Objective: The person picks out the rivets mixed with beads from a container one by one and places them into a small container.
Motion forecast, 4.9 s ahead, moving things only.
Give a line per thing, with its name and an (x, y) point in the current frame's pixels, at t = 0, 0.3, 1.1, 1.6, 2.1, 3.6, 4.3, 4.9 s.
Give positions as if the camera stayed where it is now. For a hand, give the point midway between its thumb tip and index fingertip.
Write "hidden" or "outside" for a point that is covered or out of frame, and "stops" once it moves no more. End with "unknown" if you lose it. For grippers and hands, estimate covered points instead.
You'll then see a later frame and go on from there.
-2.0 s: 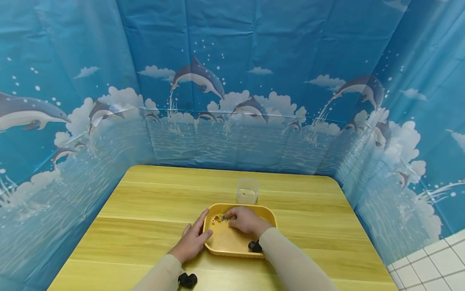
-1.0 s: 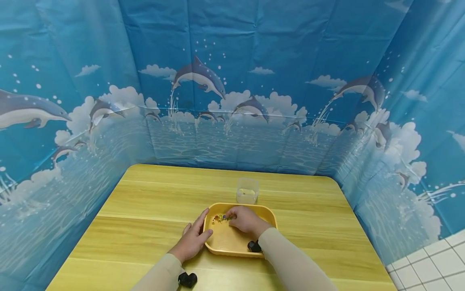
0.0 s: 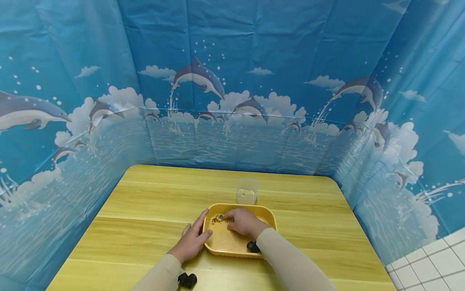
small metal rivet: hidden hidden hidden hidden (225, 220) (225, 224) (229, 215) (239, 199)
right hand: (232, 223) (232, 224) (230, 221) (229, 221) (232, 221) (233, 226) (236, 218) (246, 198)

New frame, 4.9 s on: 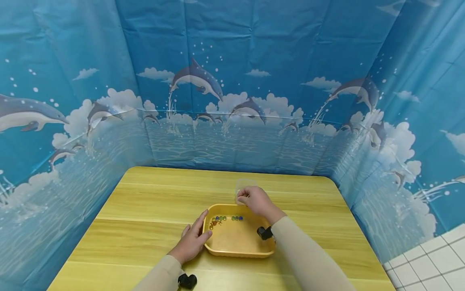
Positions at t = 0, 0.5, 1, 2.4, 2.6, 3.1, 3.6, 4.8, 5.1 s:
small metal rivet: (238, 200) (248, 189) (251, 187) hidden hidden hidden hidden hidden hidden
right hand: (245, 199) (254, 188) (258, 185) (245, 193) (241, 201) (234, 219) (230, 223) stops

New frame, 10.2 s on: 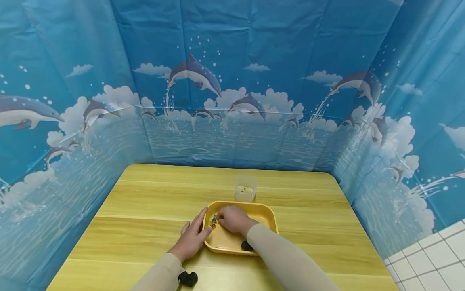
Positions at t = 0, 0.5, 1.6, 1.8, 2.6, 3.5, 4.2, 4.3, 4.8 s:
small metal rivet: (218, 221) (219, 219) (229, 201) (236, 194) (249, 185) hidden hidden hidden hidden
right hand: (225, 222) (226, 221) (236, 202) (243, 194) (255, 183) (239, 196) (229, 219) (228, 220) (228, 222)

